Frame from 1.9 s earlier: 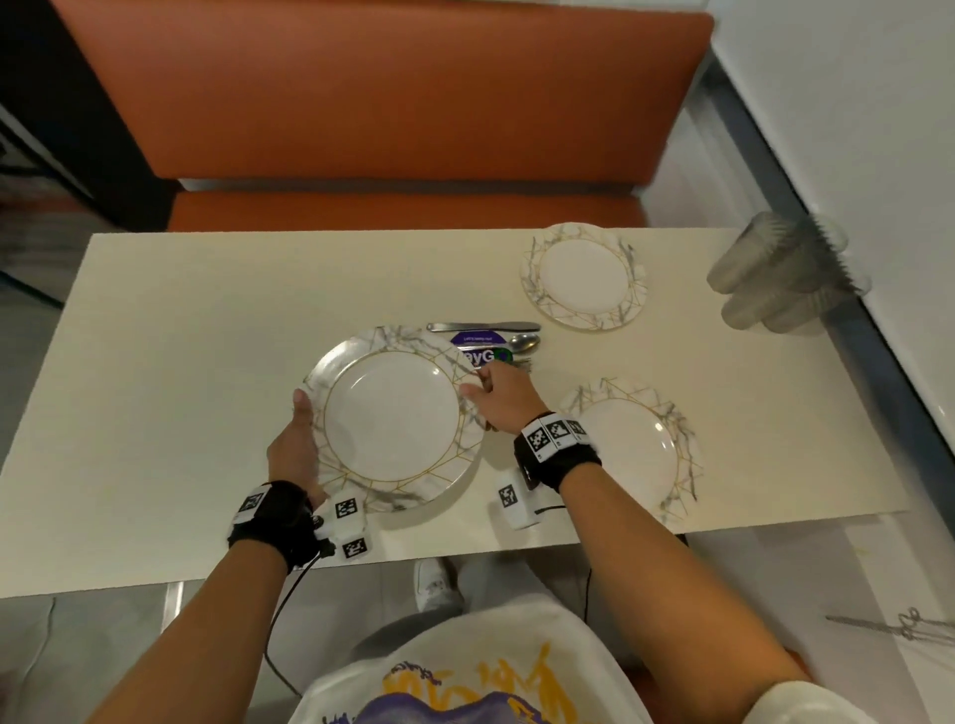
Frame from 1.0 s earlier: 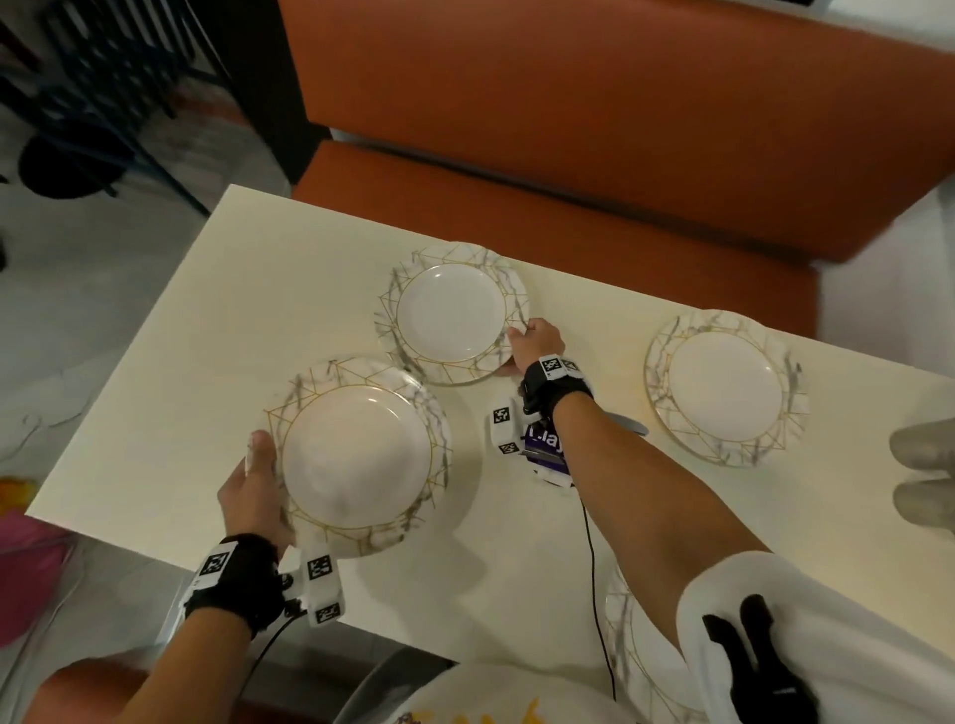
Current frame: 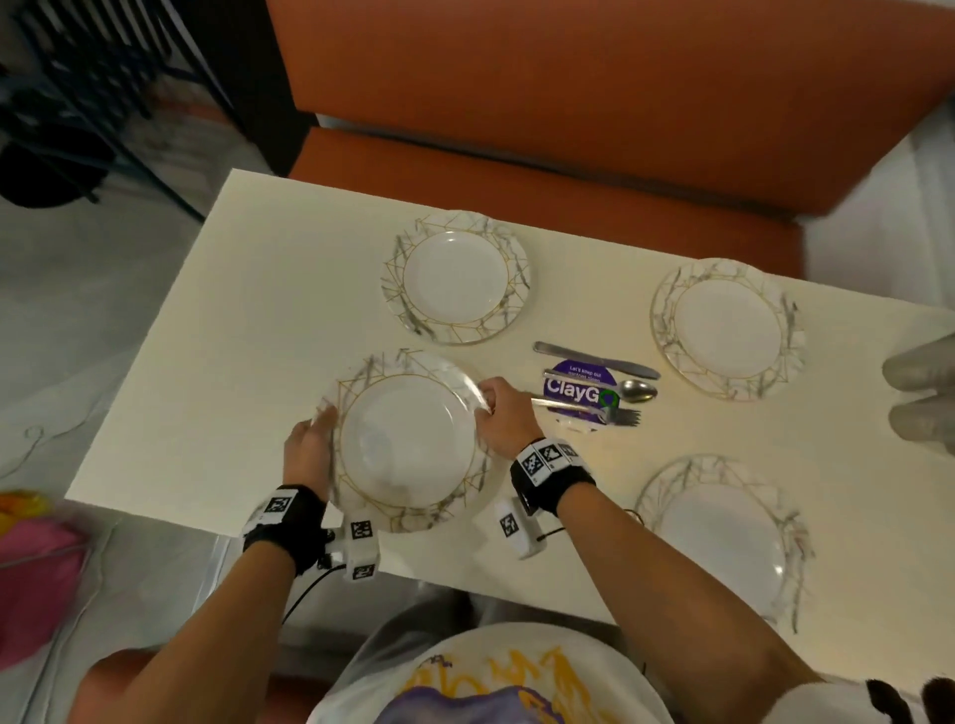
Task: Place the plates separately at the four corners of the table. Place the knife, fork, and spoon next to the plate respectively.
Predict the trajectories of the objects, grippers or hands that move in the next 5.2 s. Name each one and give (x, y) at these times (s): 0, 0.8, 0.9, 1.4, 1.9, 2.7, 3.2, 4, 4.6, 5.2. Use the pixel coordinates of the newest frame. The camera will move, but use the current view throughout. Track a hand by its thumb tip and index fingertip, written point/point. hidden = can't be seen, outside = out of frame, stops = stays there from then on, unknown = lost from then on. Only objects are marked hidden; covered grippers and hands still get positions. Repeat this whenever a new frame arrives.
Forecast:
white marble-rimmed plate: (407, 439) (406, 479) stops
silver table knife: hidden hidden hidden hidden hidden hidden hidden (545, 408) (507, 505) (503, 512)
silver table knife: (597, 360) (597, 360) (597, 360) (597, 360) (592, 357) (591, 357) (601, 323) (483, 393) (442, 424) (458, 415)
left hand: (331, 406)/(338, 428) (341, 449)/(330, 431) (341, 452)/(326, 428) (495, 415)/(497, 390) (574, 362)/(574, 342) (569, 361)/(567, 352) (577, 344)/(581, 342) (483, 426)/(489, 429) (438, 454)/(445, 455) (440, 456)/(453, 451)
right hand: (481, 405)/(479, 389) (488, 474)/(492, 456) (493, 473)/(499, 456) (622, 423)/(608, 416) (616, 358)/(612, 349) (613, 355)/(614, 352) (615, 317)/(608, 308) (548, 406)/(541, 411) (509, 494)/(522, 501) (507, 502)/(513, 460)

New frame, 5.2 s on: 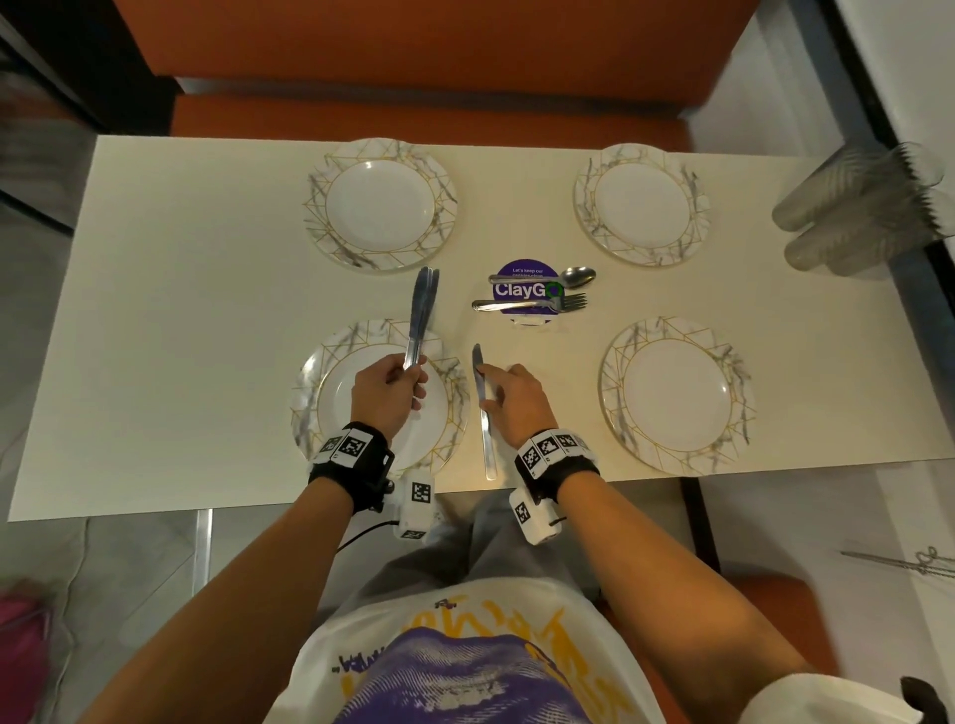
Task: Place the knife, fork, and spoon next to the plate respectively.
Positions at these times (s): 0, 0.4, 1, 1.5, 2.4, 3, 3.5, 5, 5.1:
silver table knife: hidden (495, 316) (716, 303) (767, 371) (761, 397) stops
silver table knife: (419, 325) (472, 315) (715, 299) (724, 304) (709, 307) (728, 273) (651, 228) (670, 191) (672, 192)
left hand: (411, 369)/(423, 362) (462, 362)/(472, 355) (694, 338)/(700, 334) (706, 338)/(716, 330) (687, 339)/(698, 336) (691, 314)/(710, 310) (616, 274)/(627, 264) (558, 205)/(559, 198) (559, 207)/(561, 198)
right hand: (484, 402)/(480, 364) (517, 368)/(511, 357) (712, 309)/(708, 311) (774, 367)/(766, 372) (766, 387)/(756, 355) (765, 271)/(755, 263) (657, 204)/(654, 215) (677, 227)/(673, 227) (678, 226)/(673, 228)

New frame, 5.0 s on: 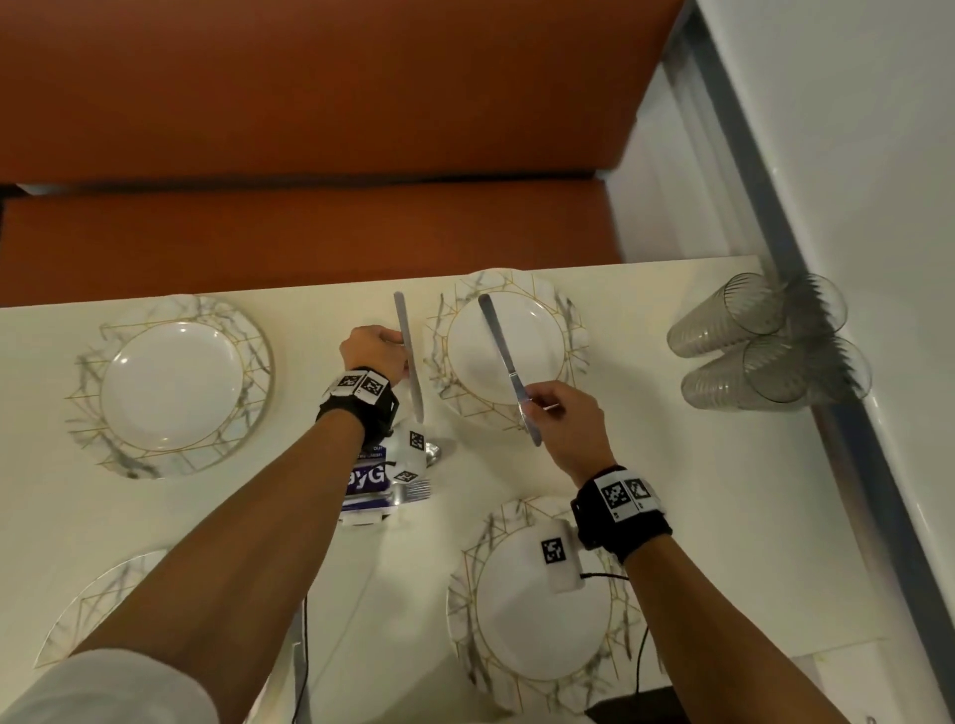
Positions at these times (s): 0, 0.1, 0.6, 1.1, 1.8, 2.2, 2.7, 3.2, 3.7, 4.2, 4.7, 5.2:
silver table knife: (509, 367) (512, 368) (515, 377) (463, 374) (150, 415) (48, 404) (59, 393) (55, 387) stops
silver spoon: (430, 451) (430, 451) (430, 451) (430, 451) (430, 451) (430, 451) (430, 451) (430, 451) (430, 451) (393, 456) (395, 440) (325, 454)
left hand: (404, 354)/(405, 346) (408, 354)/(406, 347) (408, 352)/(405, 347) (390, 375)/(402, 375) (148, 437)/(143, 432) (36, 417)/(42, 413) (55, 405)/(46, 407) (36, 402)/(40, 398) (39, 407)/(52, 410) (315, 468)/(319, 466) (354, 456)/(363, 446) (307, 476)/(321, 472)
right hand: (526, 403)/(521, 404) (527, 401)/(523, 403) (534, 412)/(527, 409) (470, 416)/(470, 408) (229, 496)/(213, 498) (208, 503)/(181, 504) (237, 490)/(215, 493) (245, 498)/(225, 500) (272, 495)/(253, 496) (424, 463)/(436, 446) (428, 439)/(426, 460) (324, 440)/(344, 427)

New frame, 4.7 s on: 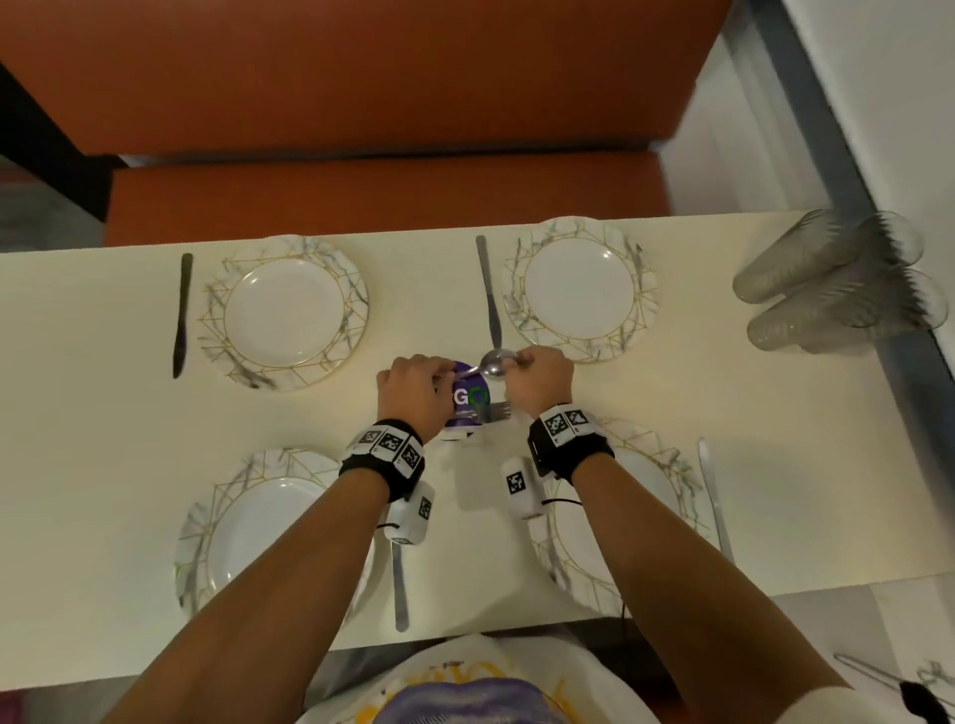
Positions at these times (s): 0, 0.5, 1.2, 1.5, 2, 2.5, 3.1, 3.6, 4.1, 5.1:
silver spoon: hidden hidden (422, 499) (424, 531) (424, 543) stops
silver spoon: hidden hidden hidden hidden hidden hidden hidden (716, 450) (753, 502) (748, 501)
silver spoon: (477, 369) (427, 365) (366, 450) (366, 462) (372, 469) (379, 471) (494, 463) (623, 440) (614, 434) (610, 427)
left hand: (448, 374)/(453, 368) (418, 376)/(428, 375) (358, 472)/(364, 471) (358, 484)/(362, 485) (365, 492)/(369, 489) (371, 497)/(375, 496) (498, 497)/(493, 492) (659, 465)/(650, 462) (654, 457)/(643, 454) (648, 452)/(640, 449)
right hand: (513, 362)/(513, 379) (435, 344)/(448, 338) (424, 482)/(424, 489) (422, 520)/(425, 526) (419, 534)/(428, 535) (435, 524)/(436, 538) (499, 481)/(497, 480) (715, 446)/(713, 449) (761, 504)/(763, 513) (720, 417)/(715, 414)

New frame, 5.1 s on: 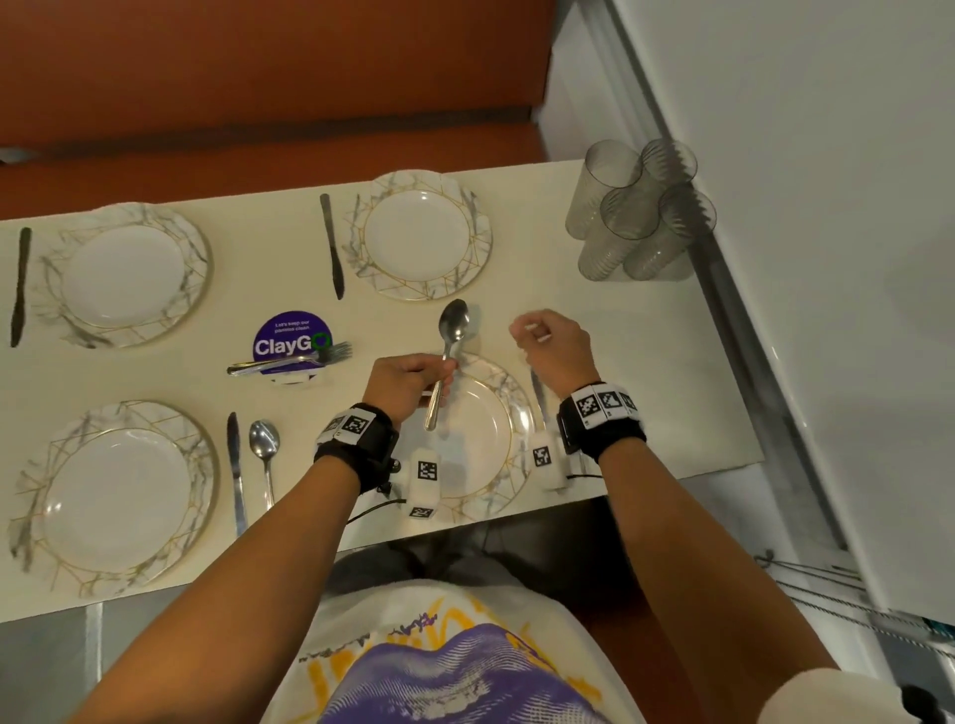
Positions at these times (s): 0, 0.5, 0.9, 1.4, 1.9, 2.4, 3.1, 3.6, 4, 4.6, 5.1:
silver spoon: hidden hidden hidden (273, 268) (305, 251) stops
silver spoon: (445, 358) (313, 357) (206, 326) (303, 297) (361, 289) (368, 292) (368, 287) (251, 273) (45, 297) outside outside
left hand: (451, 366)/(451, 367) (308, 366)/(313, 363) (194, 320)/(192, 317) (273, 284)/(275, 274) (303, 242)/(301, 239) (309, 232)/(307, 234) (301, 237)/(299, 243) (237, 265)/(244, 269) (42, 300)/(48, 300) outside outside
right hand: (515, 329)/(519, 330) (335, 321)/(333, 335) (250, 345)/(251, 350) (308, 307)/(310, 311) (362, 296)/(362, 300) (369, 300)/(370, 303) (367, 296)/(368, 300) (254, 283)/(254, 286) (83, 320)/(71, 314) (90, 349)/(70, 346) (120, 346)/(101, 346)

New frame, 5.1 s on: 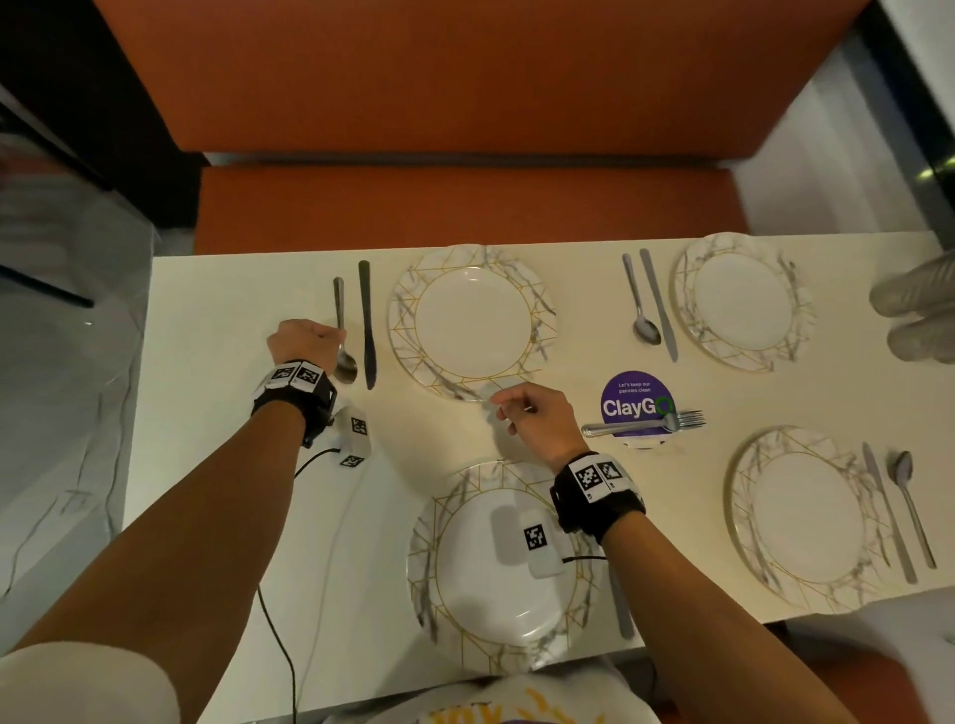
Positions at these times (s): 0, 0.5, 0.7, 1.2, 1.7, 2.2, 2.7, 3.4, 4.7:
bunch of silver forks: (645, 424) (645, 424) (645, 424) (645, 424) (645, 424) (653, 420) (653, 418) (612, 438) (515, 522)
left hand: (342, 330)/(334, 337) (350, 327)/(337, 338) (348, 333)/(337, 336) (341, 329)/(335, 337) (433, 346)/(422, 355) (628, 426)/(626, 412) (644, 423)/(643, 418) (628, 454)/(609, 445) (388, 546)/(382, 552)
right hand: (512, 404)/(494, 403) (518, 409)/(499, 408) (518, 413)/(500, 413) (525, 421)/(507, 422) (584, 421)/(570, 420) (692, 420)/(704, 401) (684, 417)/(682, 416) (629, 409)/(616, 403) (513, 491)/(507, 490)

